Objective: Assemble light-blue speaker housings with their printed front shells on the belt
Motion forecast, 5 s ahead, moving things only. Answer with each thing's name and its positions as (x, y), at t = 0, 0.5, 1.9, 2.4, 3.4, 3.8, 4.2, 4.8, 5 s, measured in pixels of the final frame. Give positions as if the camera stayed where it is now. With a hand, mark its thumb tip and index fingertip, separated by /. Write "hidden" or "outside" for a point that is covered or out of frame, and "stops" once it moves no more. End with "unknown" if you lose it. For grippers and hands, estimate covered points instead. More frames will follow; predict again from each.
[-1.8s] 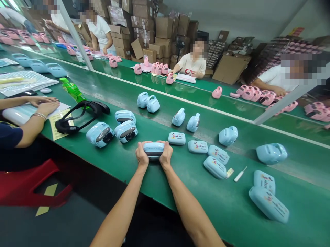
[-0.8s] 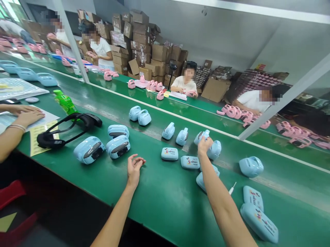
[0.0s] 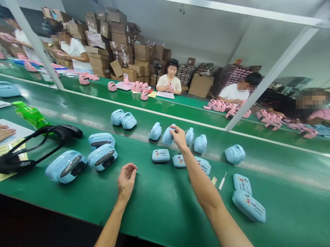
light-blue speaker housing: (168, 136) (149, 173) (133, 177) (137, 173) (140, 179) (141, 178) (137, 172) (137, 180) (137, 178)
light-blue printed front shell: (161, 155) (161, 154) (136, 171) (130, 176) (146, 180) (146, 180) (134, 173) (139, 184) (140, 184)
left hand: (138, 169)/(133, 164) (149, 187)/(141, 168) (137, 169)/(134, 166) (122, 172)/(137, 163) (143, 175)/(137, 166) (143, 174)/(137, 168) (133, 173)/(129, 166) (126, 168)/(134, 168) (127, 168)/(134, 168)
right hand: (169, 131)/(168, 128) (164, 166)/(164, 150) (140, 171)/(139, 159) (154, 168)/(149, 166) (143, 199)/(138, 168) (141, 199)/(137, 167) (143, 175)/(145, 160) (149, 167)/(142, 164) (150, 164)/(140, 168)

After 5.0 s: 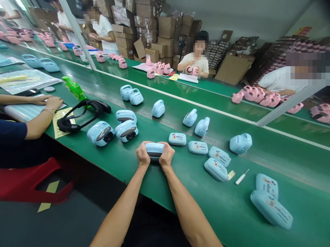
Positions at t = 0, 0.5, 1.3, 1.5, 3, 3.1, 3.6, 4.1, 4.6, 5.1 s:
light-blue speaker housing: (155, 151) (171, 146) (228, 123) (208, 122) stops
light-blue speaker housing: (202, 126) (202, 126) (202, 126) (201, 119) (151, 145) (150, 145) (153, 148) (152, 148) (159, 151) (158, 151)
light-blue printed front shell: (177, 139) (177, 139) (177, 139) (177, 139) (154, 144) (152, 144) (148, 146) (145, 150) (160, 152) (160, 154)
left hand: (145, 142)/(151, 144) (143, 137)/(149, 135) (144, 143)/(140, 144) (144, 143)/(142, 143) (150, 142)/(147, 138) (152, 145)/(146, 138) (145, 141)/(150, 140) (139, 146)/(148, 139) (157, 155)/(153, 142) (158, 149)/(152, 141)
right hand: (166, 143)/(156, 145) (168, 140)/(165, 141) (218, 123)/(223, 120) (195, 120)/(197, 115) (153, 151)/(156, 139) (150, 154)/(154, 139) (166, 142)/(162, 135) (165, 147)/(162, 143) (157, 159)/(156, 144) (157, 171)/(154, 145)

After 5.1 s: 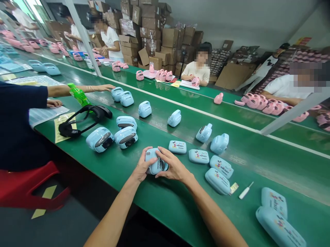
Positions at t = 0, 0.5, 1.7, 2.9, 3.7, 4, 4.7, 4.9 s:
light-blue speaker housing: (156, 161) (155, 160) (158, 158) (162, 157) (237, 145) (232, 145) stops
light-blue speaker housing: (220, 143) (220, 143) (220, 143) (220, 143) (220, 143) (220, 143) (157, 157) (150, 155)
light-blue printed front shell: (159, 162) (159, 161) (157, 164) (160, 155) hidden hidden hidden hidden
left hand: (157, 157)/(152, 148) (158, 158)/(151, 149) (149, 150)/(150, 152) (154, 143)/(157, 147) (155, 154)/(152, 152) (157, 155)/(154, 153) (136, 151)/(147, 144) (132, 153)/(140, 145)
right hand: (155, 181)/(154, 152) (159, 177)/(152, 153) (156, 168)/(164, 145) (170, 148)/(164, 152) (238, 144)/(248, 142) (212, 133)/(203, 127) (170, 145)/(170, 140) (179, 154)/(174, 141)

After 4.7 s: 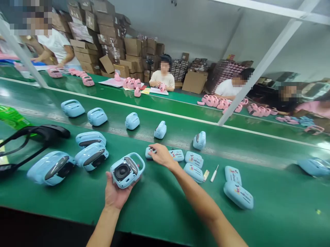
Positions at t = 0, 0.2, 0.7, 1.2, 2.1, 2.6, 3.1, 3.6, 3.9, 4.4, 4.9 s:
light-blue speaker housing: (127, 171) (121, 171) (122, 173) (123, 174) (126, 174) (127, 175) (127, 173) (127, 176) (131, 177) (128, 178) (128, 179)
light-blue printed front shell: (151, 152) (151, 153) (133, 167) (126, 171) (127, 174) (125, 179) (132, 176) (126, 173) (134, 180) (137, 179) (137, 179)
left hand: (108, 172)/(121, 160) (104, 175)/(113, 164) (120, 169)/(118, 165) (125, 166)/(124, 164) (125, 172)/(127, 165) (121, 179)/(128, 166) (137, 185)/(124, 167) (120, 170)/(124, 169) (131, 173)/(125, 168) (136, 175)/(126, 167) (136, 176)/(127, 168)
right hand: (147, 155)/(146, 150) (157, 161)/(151, 149) (131, 177)/(134, 160) (139, 170)/(133, 161) (141, 175)/(138, 161) (144, 166)/(138, 159) (140, 173)/(133, 171) (137, 179)/(132, 180) (135, 199)/(128, 169) (136, 199)/(129, 169) (139, 196)/(129, 171)

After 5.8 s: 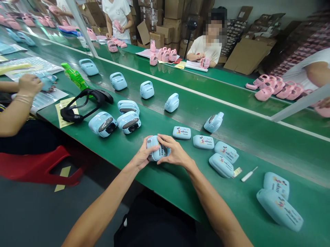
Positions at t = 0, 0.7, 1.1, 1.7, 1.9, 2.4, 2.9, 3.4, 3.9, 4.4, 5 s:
light-blue speaker housing: (158, 148) (159, 141) (156, 142) (156, 140) (160, 140) stops
light-blue printed front shell: (161, 150) (158, 148) (156, 149) (156, 145) (159, 140) (162, 140) (167, 141) (167, 140) (166, 143) (162, 135) (159, 139)
left hand: (160, 146)/(154, 137) (149, 134)/(150, 136) (148, 135)/(152, 139) unknown
right hand: (156, 166)/(154, 137) (157, 153)/(164, 134) (168, 133)/(163, 139) (166, 130)/(159, 134) (168, 130)/(164, 135) (172, 131)/(165, 137) (173, 138)/(162, 140) (175, 140)/(164, 138) (161, 157)/(166, 130) (172, 130)/(162, 132) (163, 138)/(163, 127)

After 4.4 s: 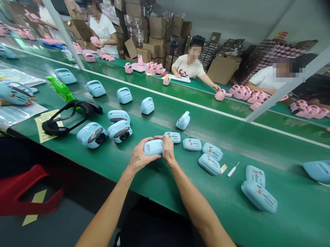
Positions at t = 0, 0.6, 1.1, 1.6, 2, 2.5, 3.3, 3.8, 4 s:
light-blue speaker housing: (154, 148) (153, 148) (153, 155) (153, 157) (149, 158) (163, 154) (165, 157) (164, 153) (162, 152)
light-blue printed front shell: (154, 141) (152, 145) (149, 164) (149, 165) (144, 164) (162, 161) (164, 164) (162, 159) (160, 158)
left hand: (160, 156)/(153, 140) (146, 143)/(147, 141) (139, 138)/(154, 142) (136, 145)/(147, 147) (137, 146)/(143, 148) (145, 134)/(145, 131) (146, 137)/(147, 134) (155, 141)/(158, 136) (161, 154)/(163, 139)
right hand: (163, 136)/(154, 139) (155, 144)/(155, 134) (148, 162)/(156, 142) (147, 165)/(155, 149) (153, 162)/(155, 151) (165, 145)/(164, 149) (167, 144)/(170, 154) (166, 135)/(166, 143) (167, 135)/(163, 139)

